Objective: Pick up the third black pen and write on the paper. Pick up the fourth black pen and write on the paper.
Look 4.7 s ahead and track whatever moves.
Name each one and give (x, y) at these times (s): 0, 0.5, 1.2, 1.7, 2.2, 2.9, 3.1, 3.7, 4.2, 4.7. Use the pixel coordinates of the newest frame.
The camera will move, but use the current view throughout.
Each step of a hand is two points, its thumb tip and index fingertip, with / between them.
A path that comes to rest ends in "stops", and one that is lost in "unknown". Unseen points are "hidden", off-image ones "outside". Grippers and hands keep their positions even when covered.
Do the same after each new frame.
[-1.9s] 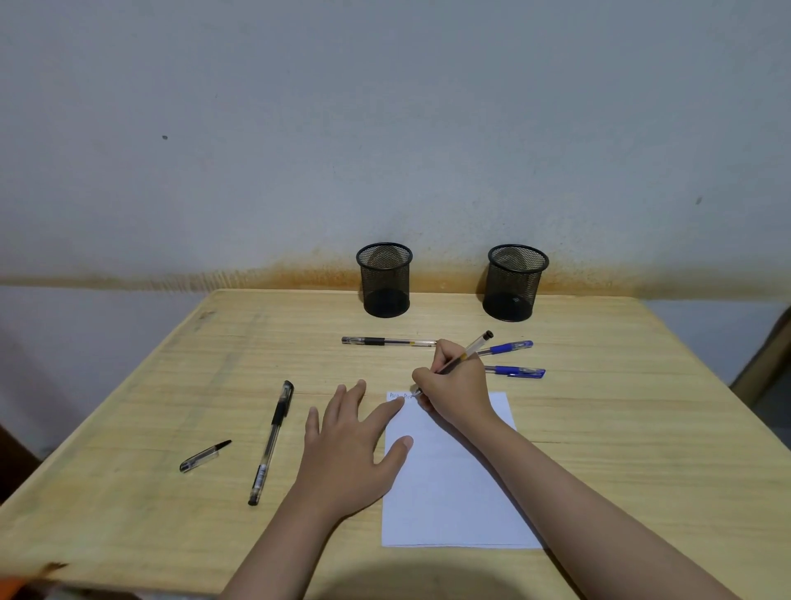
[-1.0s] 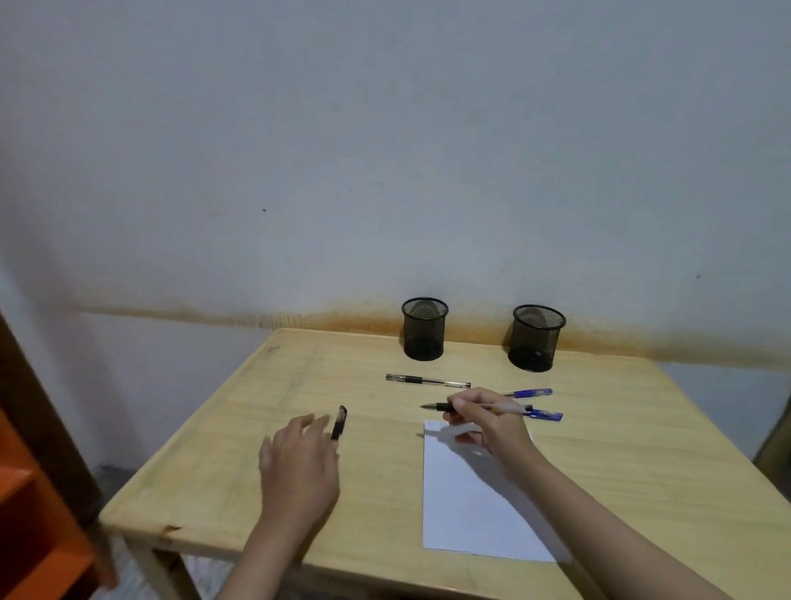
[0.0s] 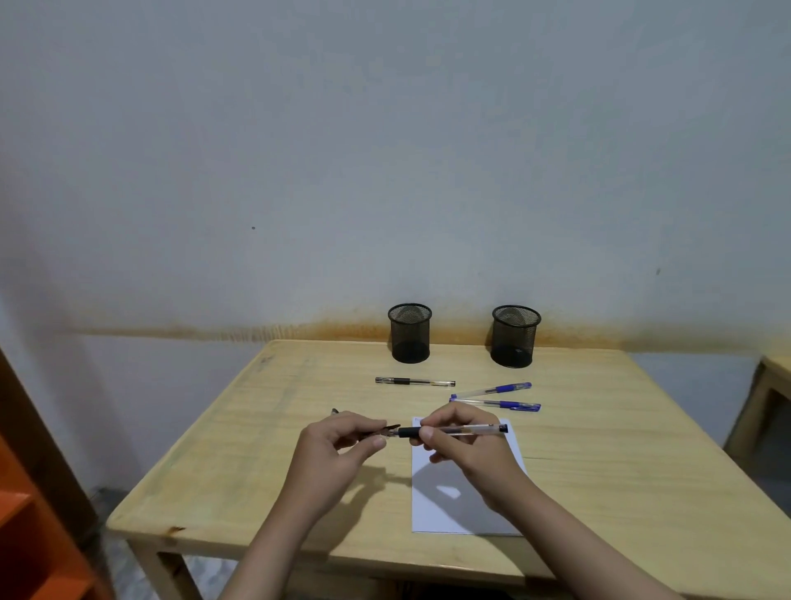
black gel pen: (450, 430) (464, 438) (386, 455) (340, 444) (351, 437) stops
black pen cap: (381, 430) (402, 438) (372, 417) (348, 415) stops
black gel pen: (415, 381) (415, 381) (415, 381) (415, 381) (411, 381) (412, 402) (436, 429) (512, 435) (526, 439) (480, 461)
black pen cap: (386, 380) (386, 380) (386, 380) (386, 380) (386, 380) (373, 404) (389, 431) (442, 430) (298, 413) (291, 454)
left hand: (383, 441)/(389, 424) (400, 439)/(415, 430) (319, 437)/(317, 414) (300, 453)/(296, 427) (301, 453)/(296, 428) (329, 448)/(314, 404) (395, 454)/(400, 417) (446, 437)/(454, 425) (306, 420)/(311, 410) (297, 456)/(300, 448)
right hand: (420, 432)/(422, 432) (427, 438)/(431, 440) (375, 446)/(386, 447) (348, 437)/(353, 443) (411, 376)/(411, 373) (418, 403)/(412, 399) (440, 433)/(431, 432) (470, 441)/(476, 427) (474, 428)/(480, 429) (438, 456)/(444, 460)

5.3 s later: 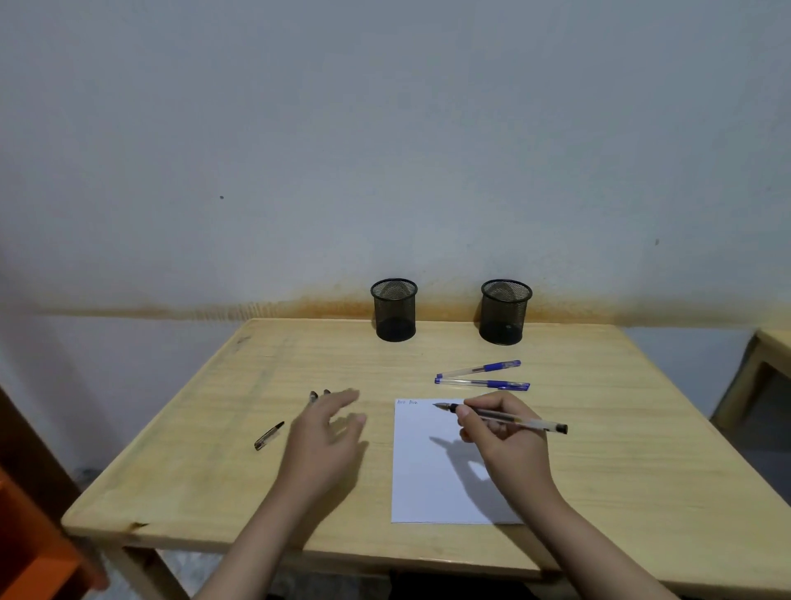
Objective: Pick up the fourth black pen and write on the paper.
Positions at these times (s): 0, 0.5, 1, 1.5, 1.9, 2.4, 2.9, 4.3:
black gel pen: (501, 417) (463, 370) (463, 378) (458, 379) (461, 380) (464, 379) (474, 376) (416, 406)
black pen cap: (269, 435) (269, 435) (269, 435) (269, 435) (269, 435) (269, 435) (269, 435) (341, 410)
left hand: (363, 415)/(362, 390) (420, 433)/(409, 399) (419, 435)/(409, 401) (419, 435)/(415, 396) (418, 435)/(414, 397) (418, 436)/(414, 397) (419, 435)/(414, 398) (341, 422)/(346, 404)
right hand: (459, 410)/(464, 412) (437, 371)/(439, 375) (437, 380)/(443, 386) (435, 385)/(444, 389) (437, 385)/(446, 389) (439, 384)/(449, 388) (444, 373)/(452, 383) (387, 404)/(391, 407)

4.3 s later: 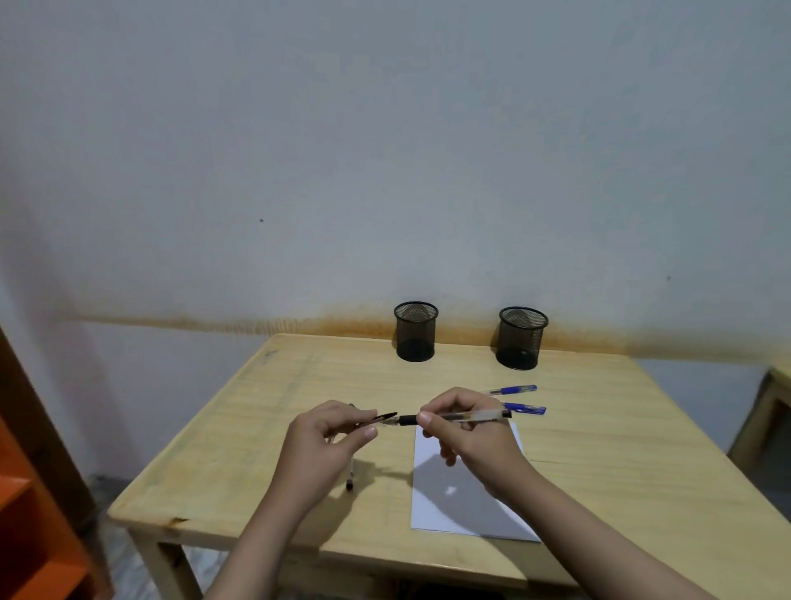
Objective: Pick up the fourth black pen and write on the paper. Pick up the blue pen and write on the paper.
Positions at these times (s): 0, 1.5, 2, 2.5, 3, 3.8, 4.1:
black gel pen: (447, 417) (443, 466) (374, 445) stops
black pen cap: (376, 419) (416, 421) (371, 410) stops
blue gel pen: (509, 407) (509, 407) (509, 407) (509, 407) (497, 402) (484, 377) (506, 396)
blue pen cap: (535, 409) (535, 409) (535, 409) (535, 409) (511, 413) (458, 420) (467, 429)
left hand: (374, 431)/(380, 414) (364, 435)/(363, 410) (305, 449)/(298, 424) (303, 450)/(297, 425) (304, 451)/(298, 426) (391, 429)/(384, 405) (475, 438)/(479, 418)
right hand: (418, 416)/(422, 419) (429, 449)/(438, 452) (369, 430)/(376, 438) (379, 416)/(382, 424) (504, 403)/(497, 396) (474, 386)/(478, 383) (489, 403)/(491, 402)

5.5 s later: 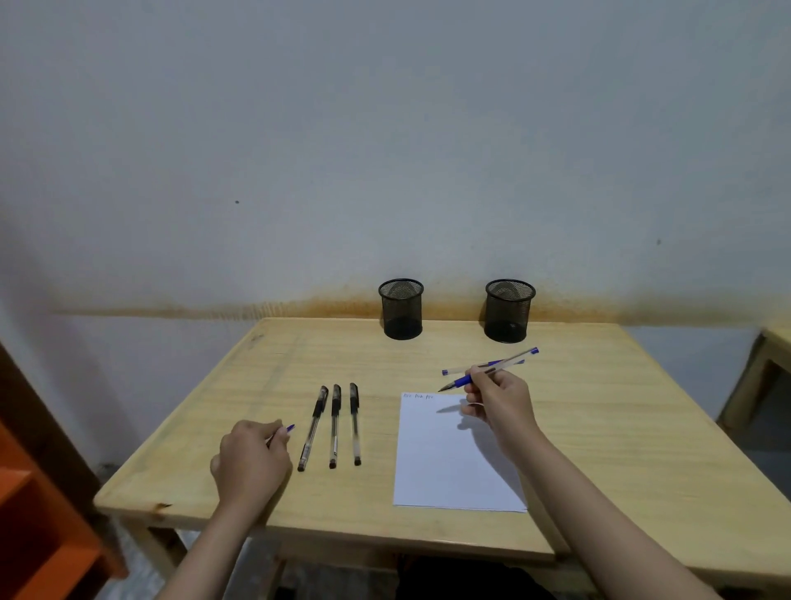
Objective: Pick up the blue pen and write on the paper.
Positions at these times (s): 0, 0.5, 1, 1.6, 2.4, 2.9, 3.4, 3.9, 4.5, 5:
blue gel pen: (488, 370) (497, 371) (482, 381) (481, 380) (476, 379) (475, 381) (483, 380) (479, 376) stops
left hand: (279, 430)/(280, 426) (448, 430)/(445, 397) (455, 444)/(450, 407) stops
right hand: (472, 369)/(463, 376) (460, 365)/(464, 369) (453, 381)/(459, 383) (449, 372)/(461, 382) (442, 355)/(447, 369) (445, 358)/(451, 375) (445, 362)/(453, 381) (443, 373)/(457, 383) (448, 384)/(460, 386) (451, 387)/(464, 388)

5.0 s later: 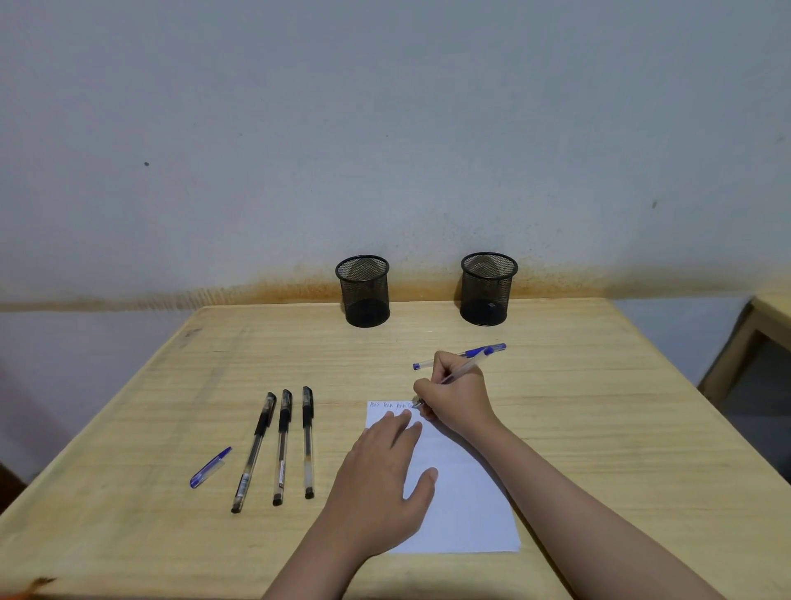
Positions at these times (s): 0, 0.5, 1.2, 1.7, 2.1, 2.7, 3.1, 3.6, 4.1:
blue gel pen: (454, 375) (457, 375) (474, 375) (480, 453) (470, 467) (506, 475) (547, 466) (528, 488) (519, 483)
blue pen cap: (210, 468) (210, 468) (210, 468) (209, 467) (245, 449) (418, 462) (418, 447) (441, 476) (476, 431)
left hand: (434, 464)/(423, 411) (434, 462)/(423, 410) (428, 450)/(415, 414) (214, 475)/(192, 446) (246, 460)/(250, 443) (400, 469)/(418, 456) (402, 456)/(420, 443) (426, 474)/(453, 472) (427, 477)/(416, 426)
right hand: (424, 386)/(439, 389) (428, 384)/(441, 386) (426, 366)/(442, 377) (444, 446)/(438, 450) (436, 464)/(439, 461) (459, 468)/(467, 466) (497, 459)/(506, 462) (479, 497)/(489, 498) (522, 473)/(503, 473)

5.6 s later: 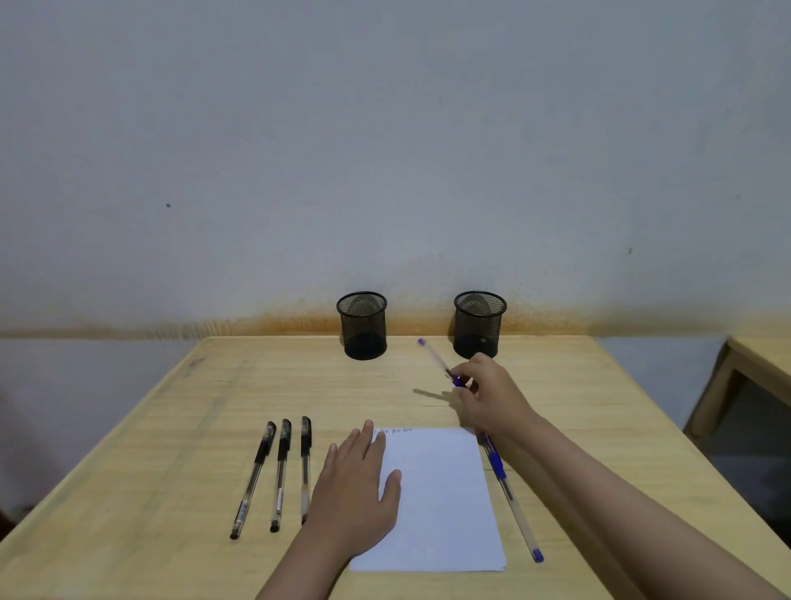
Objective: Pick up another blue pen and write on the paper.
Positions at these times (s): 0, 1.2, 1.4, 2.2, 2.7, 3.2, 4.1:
blue gel pen: (451, 374) (459, 413) (536, 361) (487, 390) (460, 391) (460, 405) (457, 405)
blue pen cap: hidden (420, 447) (317, 462) (199, 498) stops
left hand: (395, 465)/(382, 422) (426, 447)/(433, 454) (309, 478)/(314, 471) (331, 454)/(333, 424) (405, 456)/(393, 413) (405, 458)/(404, 418) (404, 458)/(410, 423)
right hand: (453, 384)/(447, 373) (452, 398)/(454, 405) (508, 358)/(512, 366) (454, 380)/(455, 386) (433, 383)/(434, 393) (431, 405)/(440, 414) (434, 413)/(446, 416)

